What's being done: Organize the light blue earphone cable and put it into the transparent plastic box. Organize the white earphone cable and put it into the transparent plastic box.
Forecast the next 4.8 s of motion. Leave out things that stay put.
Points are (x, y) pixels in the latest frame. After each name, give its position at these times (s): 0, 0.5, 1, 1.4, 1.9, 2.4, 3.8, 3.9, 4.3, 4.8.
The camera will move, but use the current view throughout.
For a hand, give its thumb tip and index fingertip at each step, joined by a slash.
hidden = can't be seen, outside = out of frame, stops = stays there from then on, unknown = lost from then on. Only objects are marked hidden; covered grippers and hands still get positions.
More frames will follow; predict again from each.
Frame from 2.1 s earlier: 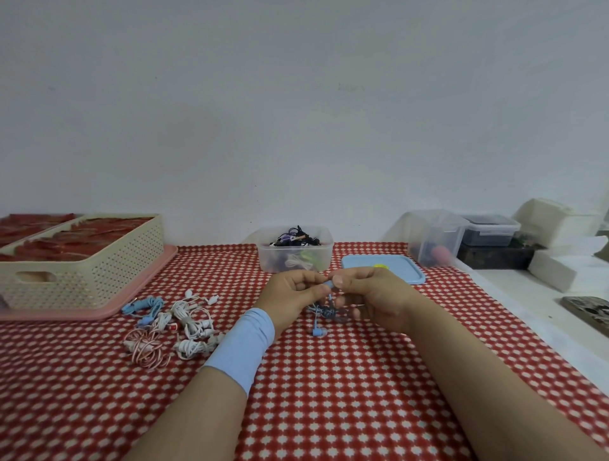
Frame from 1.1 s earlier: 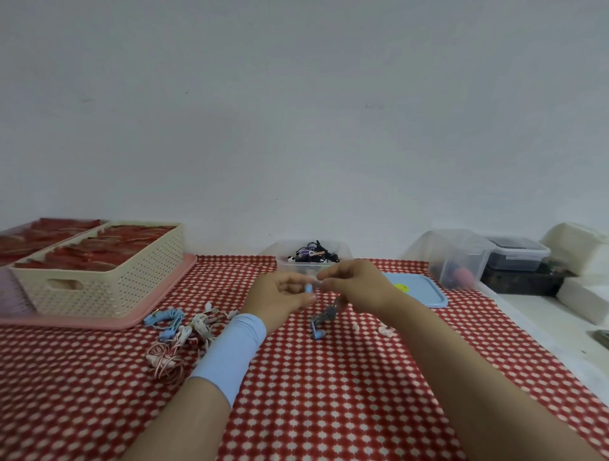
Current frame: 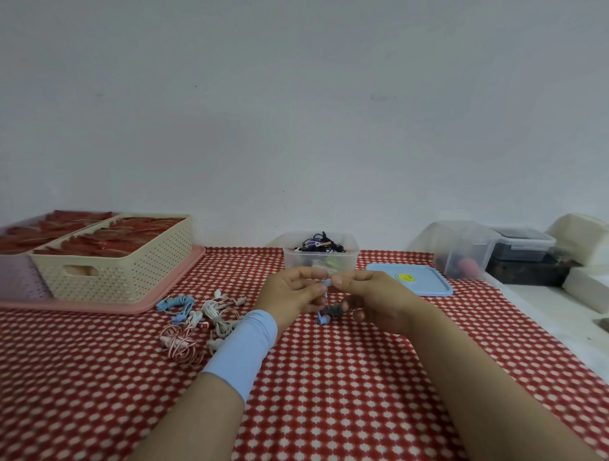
light blue earphone cable: (330, 310) (331, 309) (335, 318) (313, 309) (312, 240) (300, 247) (294, 244) stops
white earphone cable: (215, 317) (215, 317) (215, 317) (215, 317) (215, 317) (215, 317) (201, 308) (202, 300) (266, 261) (353, 284)
left hand: (324, 288)/(327, 276) (325, 288)/(333, 284) (329, 286)/(337, 291) (311, 274)/(312, 272) (299, 226)/(302, 226) (297, 245)/(296, 239) (203, 296)/(210, 293) (205, 290)/(217, 283) (262, 256)/(265, 246) (331, 275)/(340, 276)
right hand: (331, 283)/(321, 286) (330, 284)/(321, 275) (331, 286)/(319, 285) (319, 316)/(317, 295) (330, 246)/(321, 240) (306, 236)/(304, 232) (206, 326)/(221, 323) (216, 308)/(219, 310) (269, 257)/(268, 265) (364, 288)/(354, 288)

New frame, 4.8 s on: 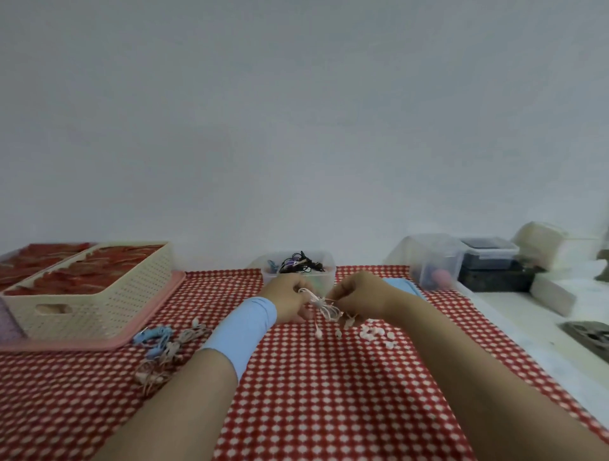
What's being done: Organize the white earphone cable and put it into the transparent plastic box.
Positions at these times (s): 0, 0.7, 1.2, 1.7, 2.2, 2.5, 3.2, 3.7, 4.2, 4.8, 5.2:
white earphone cable: (324, 308) (281, 350) (310, 348) (307, 357) (307, 355) (307, 359) (305, 366) stops
left hand: (306, 297)/(315, 299) (312, 334)/(321, 329) (340, 321)/(342, 315) (325, 317)/(329, 306) (324, 313)/(327, 304) (326, 315)/(326, 306) (328, 323)/(330, 318) (327, 323)/(323, 315) (329, 319)/(328, 310) (334, 329)/(333, 322) (329, 322)/(330, 326)
right hand: (338, 309)/(328, 310) (342, 307)/(335, 305) (356, 329)/(355, 327) (347, 310)/(341, 308) (339, 307)/(334, 304) (335, 311)/(325, 309) (332, 318)/(323, 315) (328, 318)/(326, 314) (334, 315)/(326, 315) (343, 300)/(340, 305) (367, 317)/(357, 314)

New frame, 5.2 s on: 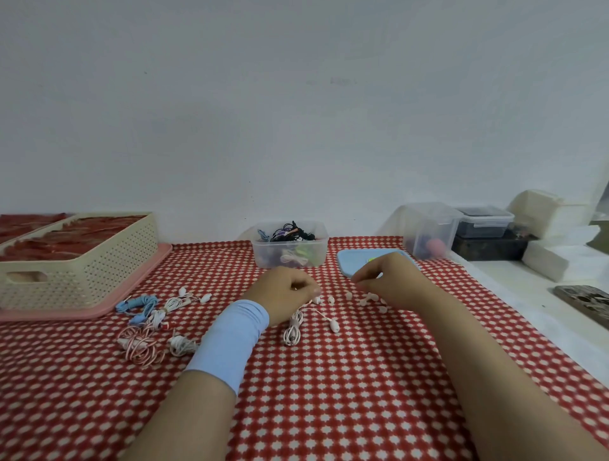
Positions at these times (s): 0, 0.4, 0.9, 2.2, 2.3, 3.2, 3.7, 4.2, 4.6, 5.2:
left hand: (321, 286)/(322, 291) (318, 301)/(319, 297) (323, 284)/(322, 275) (324, 281)/(329, 275) (324, 280)/(330, 275) (321, 287)/(321, 280) (321, 284)/(322, 280) (322, 292)/(324, 287) (320, 297)/(323, 288) (325, 290)/(328, 279)
right hand: (360, 283)/(350, 280) (354, 296)/(354, 294) (335, 267)/(334, 271) (324, 273)/(320, 276) (325, 272)/(322, 272) (325, 280)/(321, 275) (328, 273)/(321, 277) (326, 288)/(320, 288) (327, 296)/(327, 293) (328, 282)/(329, 286)

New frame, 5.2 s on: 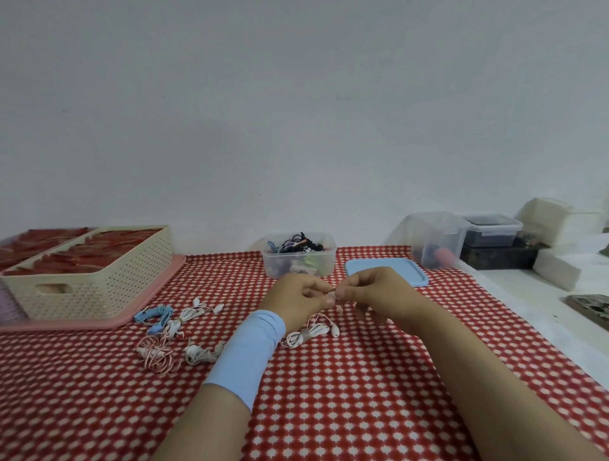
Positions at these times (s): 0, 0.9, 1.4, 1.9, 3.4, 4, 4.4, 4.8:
white earphone cable: (308, 332) (307, 333) (315, 324) (297, 254) hidden (286, 244) stops
white earphone cable: (191, 313) (191, 313) (191, 313) (191, 313) (191, 313) (192, 314) (191, 315) (231, 270)
left hand: (334, 300)/(336, 289) (326, 307)/(327, 298) (309, 336)/(307, 321) (287, 253)/(293, 252) (226, 257)/(236, 255) (170, 301)/(183, 290) (191, 315)/(173, 326) (217, 267)/(217, 268)
right hand: (336, 292)/(337, 296) (330, 300)/(329, 304) (337, 307)/(324, 304) (300, 271)/(309, 283) (246, 261)/(237, 265) (202, 314)/(198, 310) (195, 318)/(181, 312) (228, 276)/(239, 286)

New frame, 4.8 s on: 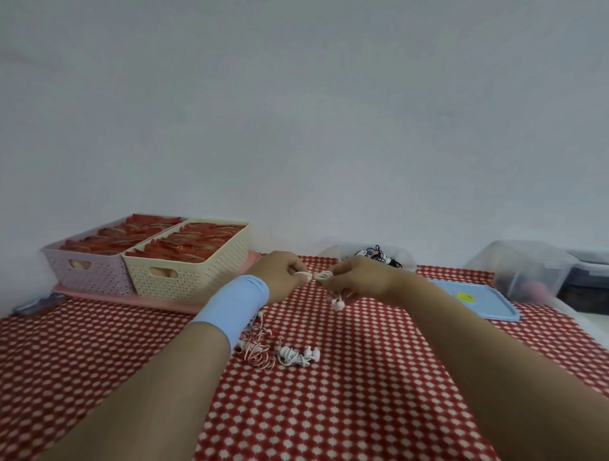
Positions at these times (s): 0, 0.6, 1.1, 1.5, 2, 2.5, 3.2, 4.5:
white earphone cable: (323, 278) (392, 330) (421, 337) (425, 336) (411, 336) (416, 338) (427, 352) (421, 361)
left hand: (310, 274)/(310, 274) (379, 318)/(377, 318) (439, 346)/(437, 342) (442, 337)/(440, 335) (425, 316)/(431, 310) (425, 302)/(433, 301) (427, 302)/(439, 308) (431, 311)/(436, 320)
right hand: (321, 284)/(330, 296) (432, 314)/(423, 311) (443, 332)/(434, 329) (446, 327)/(438, 327) (447, 297)/(434, 301) (438, 305)/(426, 307) (443, 308)/(427, 305) (438, 323)/(425, 316)

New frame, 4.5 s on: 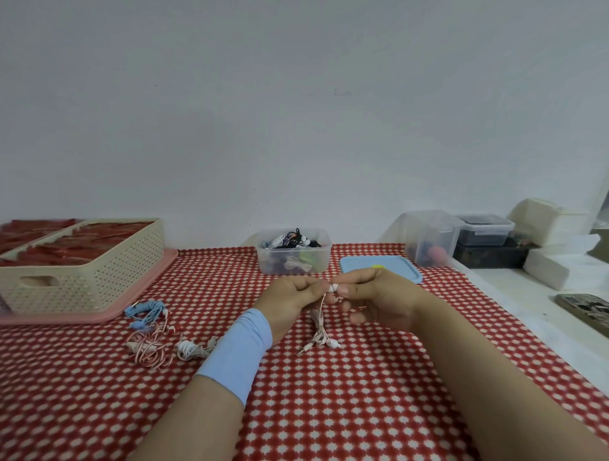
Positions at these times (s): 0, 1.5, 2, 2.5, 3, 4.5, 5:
white earphone cable: (321, 331) (320, 331) (320, 332) (320, 335) (317, 332) (323, 318) (323, 320)
left hand: (329, 282)/(335, 290) (325, 280)/(330, 282) (327, 283)/(330, 286) (331, 287)/(332, 290) (307, 279)/(308, 283) (325, 284)/(331, 280) (330, 295)/(333, 290)
right hand: (335, 292)/(324, 288) (328, 281)/(325, 276) (334, 283)/(324, 287) (330, 292)/(324, 294) (369, 293)/(363, 292) (334, 291)/(324, 286) (333, 298)/(323, 297)

